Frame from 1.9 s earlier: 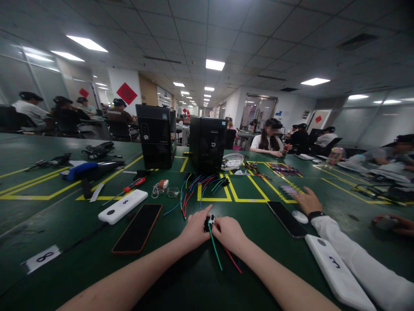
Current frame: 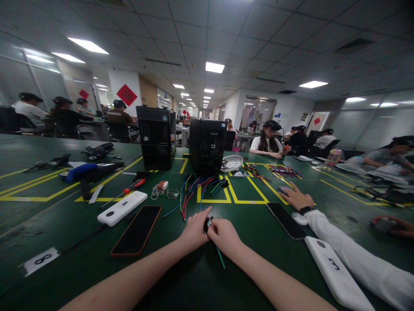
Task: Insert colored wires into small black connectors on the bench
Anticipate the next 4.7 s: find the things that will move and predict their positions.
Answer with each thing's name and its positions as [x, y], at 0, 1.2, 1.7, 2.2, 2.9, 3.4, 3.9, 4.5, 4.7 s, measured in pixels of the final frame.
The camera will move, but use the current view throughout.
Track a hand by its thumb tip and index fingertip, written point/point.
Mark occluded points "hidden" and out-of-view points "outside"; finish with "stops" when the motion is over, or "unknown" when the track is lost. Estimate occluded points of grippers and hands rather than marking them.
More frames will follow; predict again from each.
small black connector: [208, 225] [211, 225] [211, 228] [210, 225] [210, 224] [243, 203] [256, 197] stops
green wire: [220, 256] [229, 251] [232, 253] [222, 223] hidden hidden hidden hidden hidden
right hand: [211, 228]/[213, 235] [217, 217]/[218, 221] [220, 225]/[226, 226] [227, 231]/[227, 227] [212, 223]/[214, 214] [244, 204]/[247, 200] [258, 191]/[261, 191] stops

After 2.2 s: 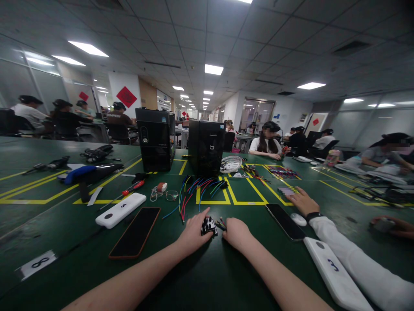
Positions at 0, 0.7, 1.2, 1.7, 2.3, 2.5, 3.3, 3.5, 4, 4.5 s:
small black connector: [208, 227] [208, 226] [242, 204] [255, 199] [256, 199] [256, 199] [255, 199] [254, 200] [257, 199] [258, 199]
green wire: [221, 225] hidden hidden hidden hidden hidden hidden hidden [264, 209] [264, 209]
right hand: [226, 233]/[226, 229] [211, 225]/[213, 216] [243, 205]/[246, 202] [257, 192]/[260, 192] [261, 192]/[259, 194] [259, 191]/[259, 193] [257, 197]/[254, 194] [256, 196]/[254, 196] [263, 194]/[264, 192] [262, 195]/[261, 199]

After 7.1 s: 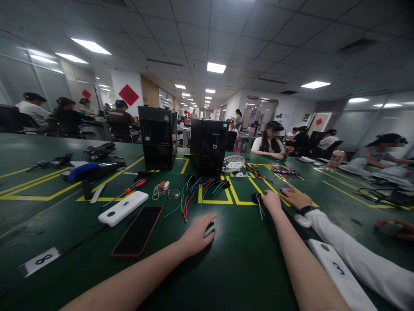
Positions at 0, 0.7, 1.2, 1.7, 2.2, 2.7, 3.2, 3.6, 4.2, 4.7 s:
small black connector: [257, 199] [256, 198] [232, 205] [208, 223] [207, 223] [209, 224] [206, 224] stops
green wire: [262, 208] [260, 208] [242, 229] [224, 247] [220, 252] [222, 254] [224, 259] [224, 261] [223, 257] [222, 255]
red wire: [260, 209] [262, 208] [246, 221] [222, 239] [220, 243] [222, 246] [226, 253] [225, 253] [221, 244] [221, 245]
blue wire: hidden hidden [246, 232] [228, 241] [228, 246] [236, 240] hidden hidden hidden hidden
left hand: [213, 234]/[218, 215] [213, 234]/[218, 215] [211, 232]/[215, 212] [210, 233]/[211, 207] [209, 231]/[211, 206] [211, 231]/[210, 207] [208, 232]/[210, 206] [208, 232]/[211, 207] [211, 231]/[208, 204] [209, 228]/[208, 204]
right hand: [264, 196]/[262, 195] [259, 194]/[259, 197] [230, 203]/[235, 206] [213, 212]/[214, 214] [212, 217]/[213, 220] [219, 208]/[221, 211] [208, 220]/[207, 219] [207, 218]/[207, 218] [215, 210]/[216, 212] [209, 218]/[212, 219]

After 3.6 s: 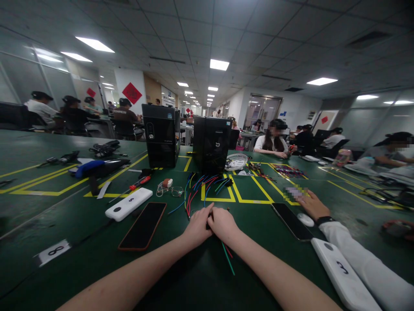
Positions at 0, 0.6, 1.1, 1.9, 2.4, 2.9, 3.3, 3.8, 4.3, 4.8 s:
small black connector: [209, 221] [212, 221] [209, 220] [211, 219] [211, 220] [211, 219] [211, 219] [210, 217] [213, 216] [232, 206]
green wire: [228, 257] [228, 253] [227, 252] [227, 245] [229, 240] [224, 238] [221, 216] hidden hidden hidden
red wire: [228, 250] [225, 241] [224, 242] [223, 244] [223, 244] [224, 244] hidden hidden hidden hidden
left hand: [211, 229]/[214, 204] [214, 228]/[212, 202] [212, 226]/[211, 201] [213, 226]/[211, 202] [213, 227]/[211, 202] [211, 225]/[211, 202] stops
right hand: [210, 215]/[210, 215] [219, 208]/[220, 209] [213, 215]/[215, 217] [217, 208]/[215, 204] [220, 218]/[226, 215] [220, 218]/[225, 216] [227, 222]/[226, 219] [218, 211]/[217, 205] [216, 214]/[221, 215] [234, 210]/[239, 207]

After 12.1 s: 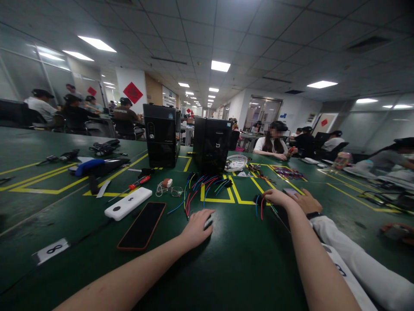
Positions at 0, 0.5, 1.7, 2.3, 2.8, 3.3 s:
small black connector: [259, 200] [257, 199] [211, 226] stops
green wire: [273, 211] [265, 211] [214, 261] [215, 260] [218, 259] [218, 257]
red wire: [261, 209] [262, 209] [221, 251] [229, 250] [231, 252] [231, 240]
blue wire: [257, 207] [259, 208] [216, 262] [216, 255] [220, 260] [220, 259]
left hand: [211, 227]/[216, 212] [211, 226]/[216, 212] [216, 237]/[218, 207] [217, 235]/[216, 206] stops
right hand: [267, 198]/[262, 199] [262, 202]/[258, 203] [213, 223]/[215, 228] [217, 223]/[218, 228] [216, 222]/[218, 227] [221, 215]/[226, 221]

